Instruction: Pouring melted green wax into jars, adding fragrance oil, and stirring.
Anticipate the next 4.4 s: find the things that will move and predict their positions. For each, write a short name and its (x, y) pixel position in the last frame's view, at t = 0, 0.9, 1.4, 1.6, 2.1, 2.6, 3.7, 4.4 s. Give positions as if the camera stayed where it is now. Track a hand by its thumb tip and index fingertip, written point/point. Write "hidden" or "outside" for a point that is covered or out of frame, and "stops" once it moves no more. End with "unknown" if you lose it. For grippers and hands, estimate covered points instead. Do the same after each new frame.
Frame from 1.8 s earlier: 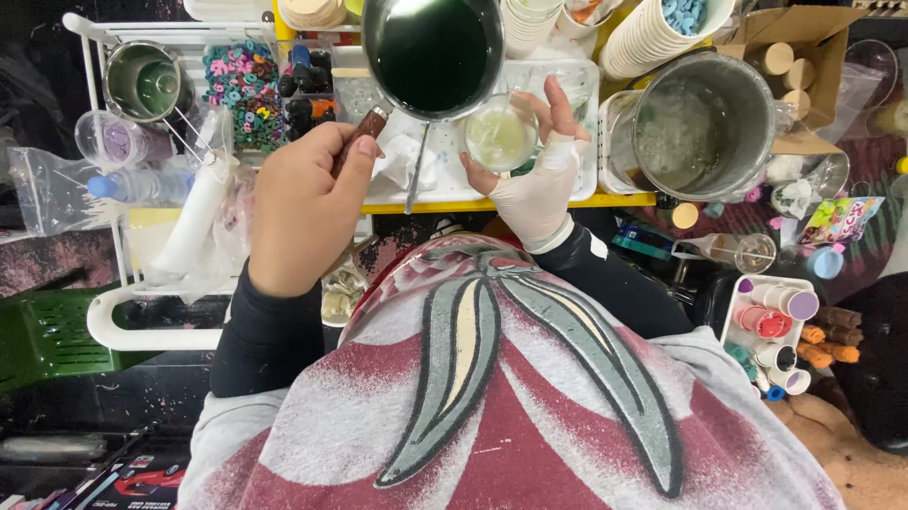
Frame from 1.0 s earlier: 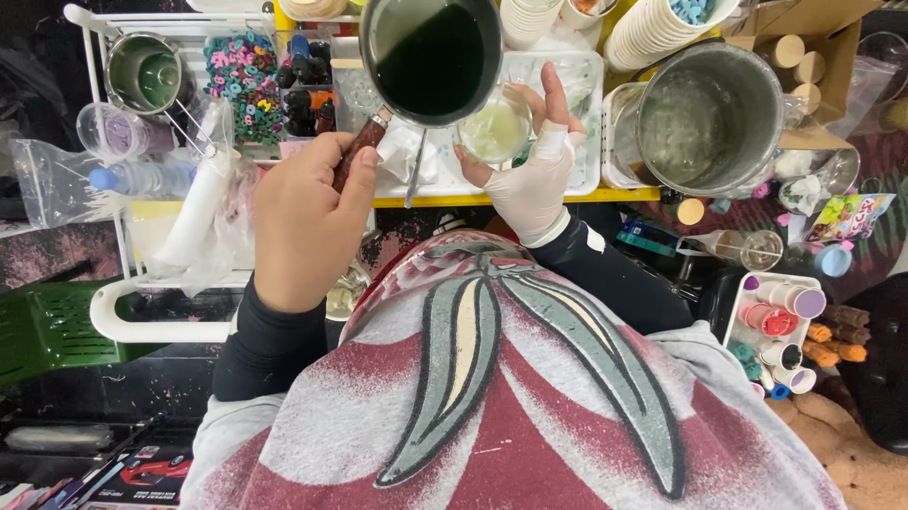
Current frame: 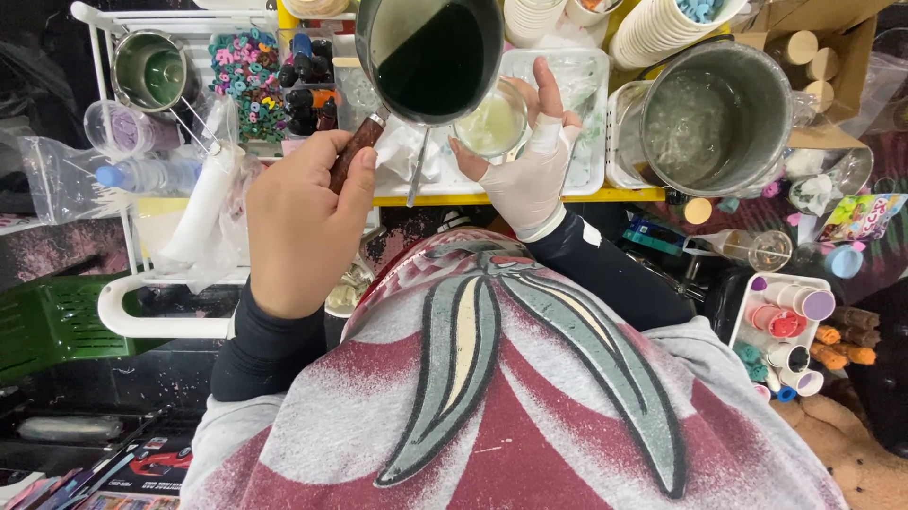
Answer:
steel saucepan with wooden handle: (428, 52) (432, 52) (443, 51) (451, 50) (461, 47) (444, 50) (438, 40) (433, 48)
left hand: (370, 154)/(362, 152) (369, 157)/(360, 152) (376, 157)/(366, 149) (383, 157)/(372, 149) (390, 148)/(376, 139) (378, 154)/(364, 145) (367, 135)/(354, 130) (364, 150)/(351, 147)
right hand: (459, 149)/(542, 61) (456, 148)/(540, 61) (455, 145)/(536, 64) (453, 144)/(537, 62) (450, 148)/(537, 65) (453, 146)/(538, 64) (453, 150)/(527, 66) (454, 152)/(505, 61)

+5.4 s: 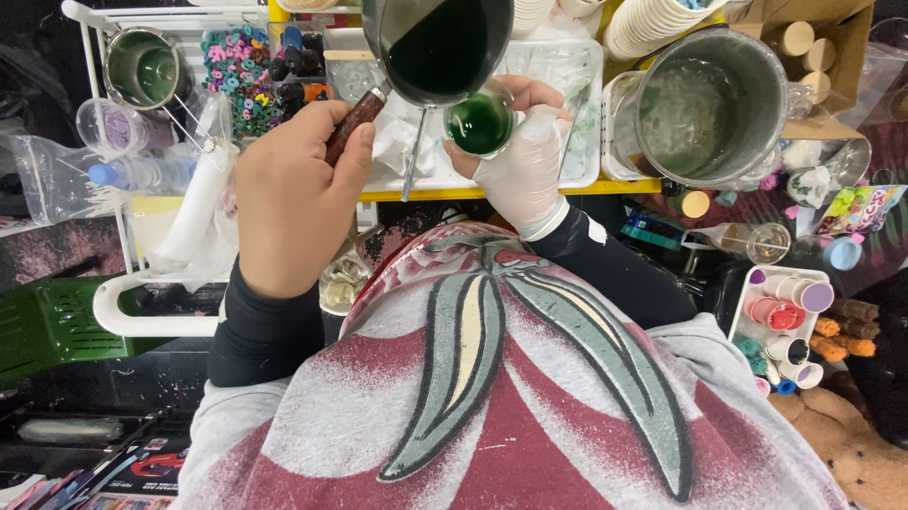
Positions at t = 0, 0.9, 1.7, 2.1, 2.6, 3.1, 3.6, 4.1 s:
steel saucepan with wooden handle: (436, 35) (455, 37) (461, 31) (447, 34) (450, 42) (466, 40) (463, 33) (442, 33)
left hand: (368, 129)/(357, 125) (378, 136)/(365, 125) (386, 124)/(373, 113) (372, 125)/(359, 114) (375, 141)/(358, 126) (386, 137)/(369, 125) (386, 126)/(371, 114) (367, 126)/(353, 114)

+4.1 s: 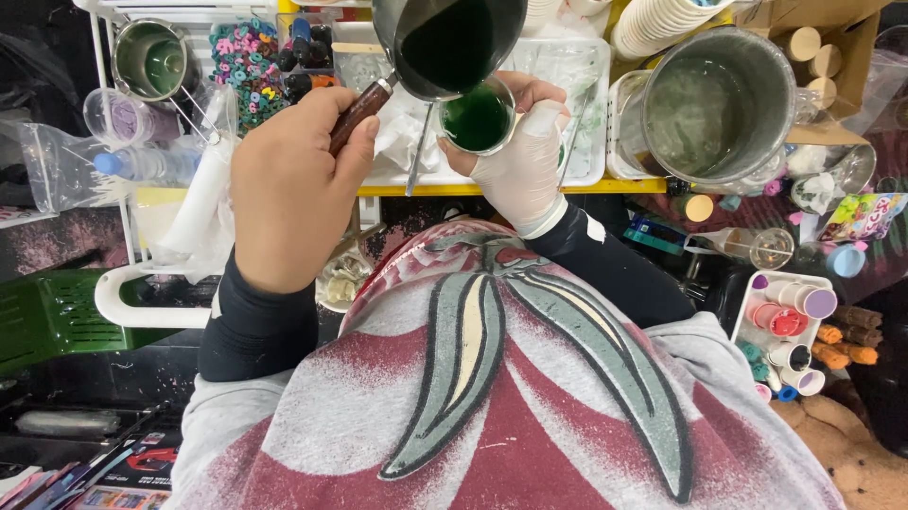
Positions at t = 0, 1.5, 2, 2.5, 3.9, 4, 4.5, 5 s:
steel saucepan with wooden handle: (448, 31) (461, 40) (449, 39) (416, 19) (390, 46) (399, 46) (582, 52) (665, 100)
glass candle jar with wick: (477, 118) (473, 123) (475, 124) (478, 127) (463, 126) (461, 134) (461, 134) hidden
left hand: (371, 123)/(357, 111) (376, 135)/(359, 116) (366, 120)/(358, 117) (336, 94)/(347, 105) (334, 136)/(345, 145) (335, 137)/(346, 146) (473, 114)/(465, 113) (588, 101)/(553, 121)
right hand: (446, 144)/(503, 86) (444, 141)/(516, 96) (443, 144)/(511, 92) (450, 154)/(516, 115) (470, 175)/(470, 95) (474, 174)/(489, 113) (621, 212)/(633, 218) (807, 194)/(783, 205)

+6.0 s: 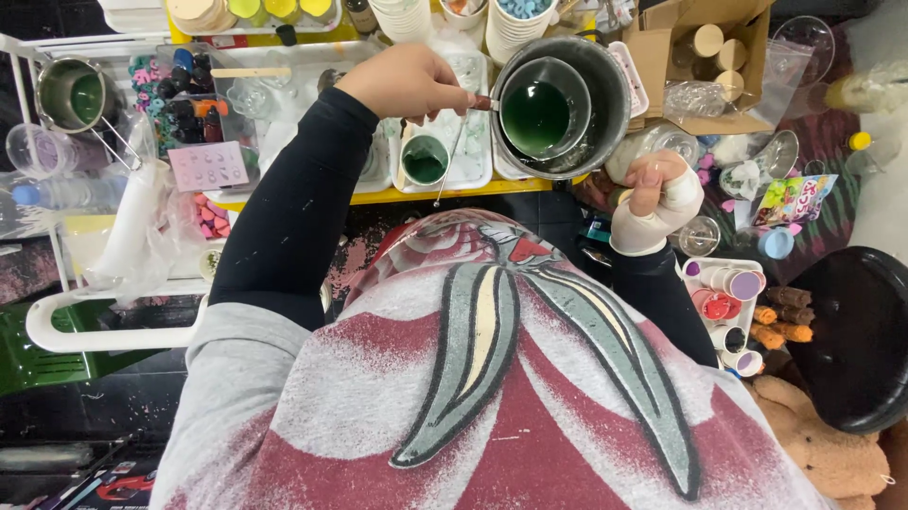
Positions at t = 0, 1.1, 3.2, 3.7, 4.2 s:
steel saucepan with wooden handle: (543, 109) (524, 99) stops
glass candle jar with wick: hidden (350, 153) (344, 131) (336, 132) (326, 115)
left hand: (473, 100)/(453, 112) (387, 164)/(301, 133) (383, 141)/(286, 114) (365, 146)/(282, 108) (357, 153)/(266, 49)

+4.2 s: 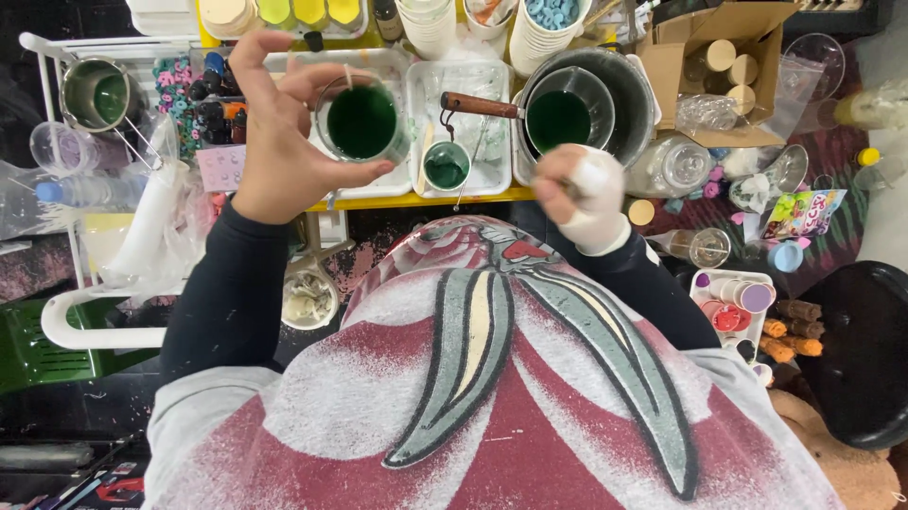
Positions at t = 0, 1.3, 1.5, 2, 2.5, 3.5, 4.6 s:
glass candle jar with wick: (360, 119) (452, 140) (447, 135) (442, 127) (438, 128) (369, 99) (383, 183)
left hand: (386, 156)/(309, 54) (474, 207)/(456, 77) (475, 201)/(447, 76) (476, 180)/(431, 74) (475, 182)/(430, 79) (394, 176)/(376, 45) (415, 213)/(367, 131)
right hand: (537, 183)/(542, 179) (459, 207)/(444, 96) (458, 209)/(461, 86) (457, 199)/(576, 169) (507, 174)/(580, 155) (530, 133)/(546, 122) (374, 158)/(371, 116)

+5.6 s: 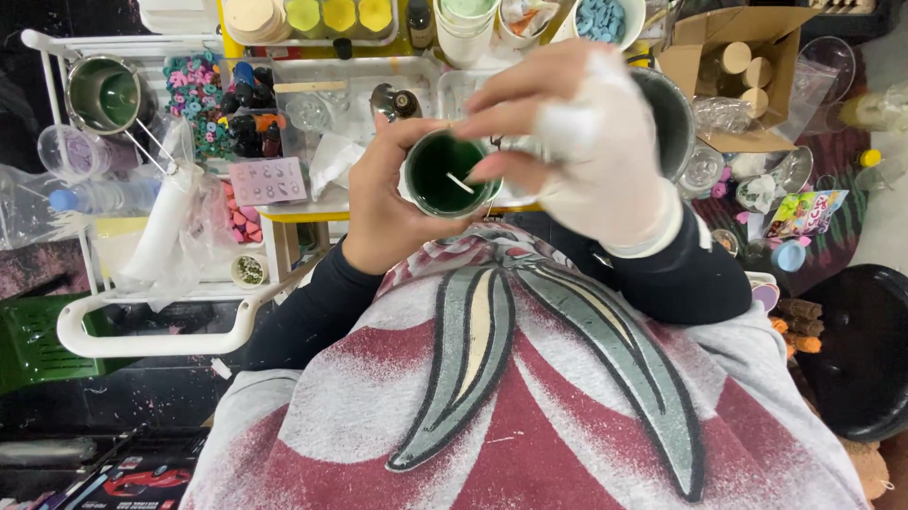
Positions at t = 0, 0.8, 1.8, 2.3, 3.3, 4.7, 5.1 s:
glass candle jar with wick: (448, 174) (401, 158) (388, 155) (387, 153) (462, 182) (473, 212) (461, 186)
left hand: (478, 206)/(440, 125) (428, 182)/(392, 132) (414, 176)/(379, 126) (415, 176)/(378, 125) (479, 221)/(453, 141) (497, 237)/(480, 150) (485, 227)/(452, 150)
right hand: (482, 172)/(479, 129) (526, 192)/(534, 159) (520, 166)/(523, 166) (511, 169)/(516, 169) (504, 210)/(512, 173) (492, 197)/(477, 176) (488, 184)/(506, 150)

